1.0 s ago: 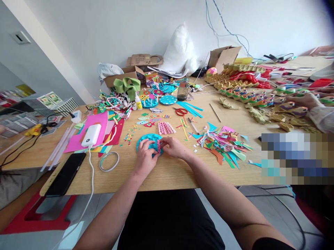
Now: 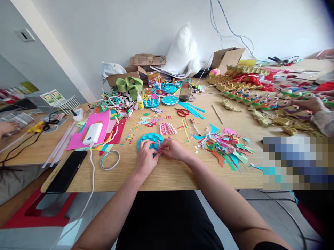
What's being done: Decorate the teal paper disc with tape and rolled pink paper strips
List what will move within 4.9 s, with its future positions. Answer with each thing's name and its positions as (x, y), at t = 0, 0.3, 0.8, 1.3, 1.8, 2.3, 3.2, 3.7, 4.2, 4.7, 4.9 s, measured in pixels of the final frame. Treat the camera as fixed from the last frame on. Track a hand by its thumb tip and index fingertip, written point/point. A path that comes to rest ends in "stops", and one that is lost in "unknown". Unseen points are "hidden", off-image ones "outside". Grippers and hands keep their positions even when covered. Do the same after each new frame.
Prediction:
right hand: (162, 151)/(161, 153) (160, 151)/(161, 153) (160, 151)/(161, 153) (159, 151)/(160, 153) (158, 147)/(158, 146) (156, 146)/(159, 146) (157, 146)/(162, 146) (158, 147)/(161, 147) (159, 145)/(159, 145) stops

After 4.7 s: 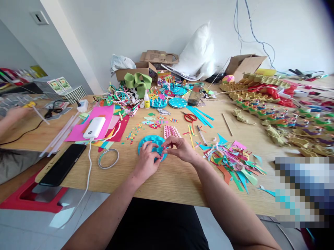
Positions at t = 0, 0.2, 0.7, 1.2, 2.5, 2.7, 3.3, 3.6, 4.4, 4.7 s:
right hand: (162, 152)/(162, 148) (162, 152)/(164, 148) (163, 153)/(165, 152) (162, 155)/(163, 154) (161, 152)/(163, 153) (161, 151)/(163, 152) (166, 145)/(165, 150) (167, 145)/(164, 148) (163, 151)/(165, 151) (166, 152)/(167, 153)

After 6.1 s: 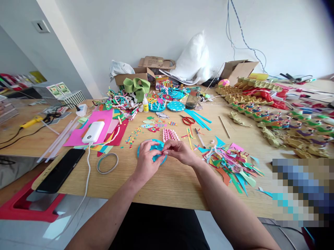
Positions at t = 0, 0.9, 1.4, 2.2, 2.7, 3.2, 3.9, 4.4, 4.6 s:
pale pink rolled paper strip: hidden hidden hidden hidden hidden (176, 135) (177, 134) (177, 125) (175, 126)
left hand: (164, 155)/(163, 156) (163, 154)/(163, 156) (164, 155)/(164, 157) (165, 156)/(164, 155) (145, 158)/(148, 155) (135, 166)/(138, 158) (135, 166)/(138, 160) (134, 164)/(135, 157) (136, 159)/(137, 153)
right hand: (164, 154)/(164, 153) (164, 154)/(164, 154) (164, 154)/(163, 156) (166, 152)/(163, 149) (175, 136)/(173, 135) (207, 122)/(207, 125) (181, 139)/(182, 141) (181, 132)/(181, 135) (177, 132)/(177, 137)

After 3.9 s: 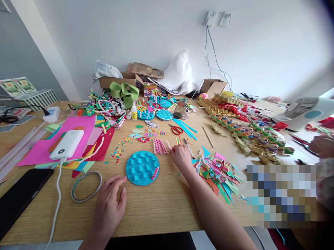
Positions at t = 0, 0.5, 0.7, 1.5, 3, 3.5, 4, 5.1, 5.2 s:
pale pink rolled paper strip: (169, 145) (170, 138) (171, 140) (158, 155) (164, 185) (160, 182) (160, 183) (157, 188) (155, 188)
left hand: (124, 187)/(127, 179) (123, 186)/(124, 176) (127, 181)/(128, 172) (161, 151)/(159, 149) (166, 183)/(161, 185) (160, 179)/(160, 182) (160, 179)/(160, 183) (158, 195)/(157, 192) (155, 196)/(153, 193)
right hand: (172, 149)/(172, 152) (173, 144)/(173, 147) (172, 146)/(171, 150) (164, 163)/(164, 166) (166, 182)/(164, 185) (160, 177)/(161, 181) (159, 178)/(161, 180) (161, 169)/(163, 172) (162, 168)/(162, 171)

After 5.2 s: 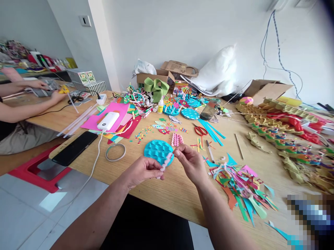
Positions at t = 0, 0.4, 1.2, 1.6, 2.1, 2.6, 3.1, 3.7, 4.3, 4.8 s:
pale pink rolled paper strip: (166, 163) (143, 147) (151, 155) (153, 155) (152, 156) (153, 155) (153, 155) (151, 158) stops
left hand: (164, 172)/(163, 171) (149, 155)/(147, 153) (153, 159)/(153, 159) (153, 160)/(153, 160) (153, 160)/(153, 160) (153, 160)/(152, 160) (153, 160)/(153, 159) (152, 161)/(152, 159) (152, 161)/(151, 162) (152, 162)/(152, 165)
right hand: (175, 151)/(175, 155) (174, 155)/(174, 160) (165, 161)/(165, 164) (165, 161)/(165, 164) (165, 162)/(164, 165) (169, 159)/(169, 163) (158, 156)/(158, 151) (152, 153)/(154, 156) stops

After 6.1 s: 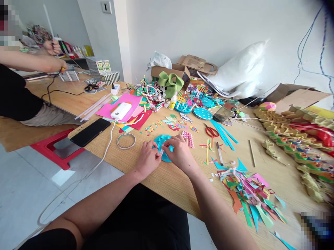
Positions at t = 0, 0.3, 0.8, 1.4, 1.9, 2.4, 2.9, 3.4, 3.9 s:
left hand: (160, 154)/(159, 159) (159, 154)/(158, 159) (158, 153)/(158, 159) (158, 154)/(157, 159) (158, 153)/(158, 159) (159, 158)/(159, 161) (160, 164)/(164, 158) stops

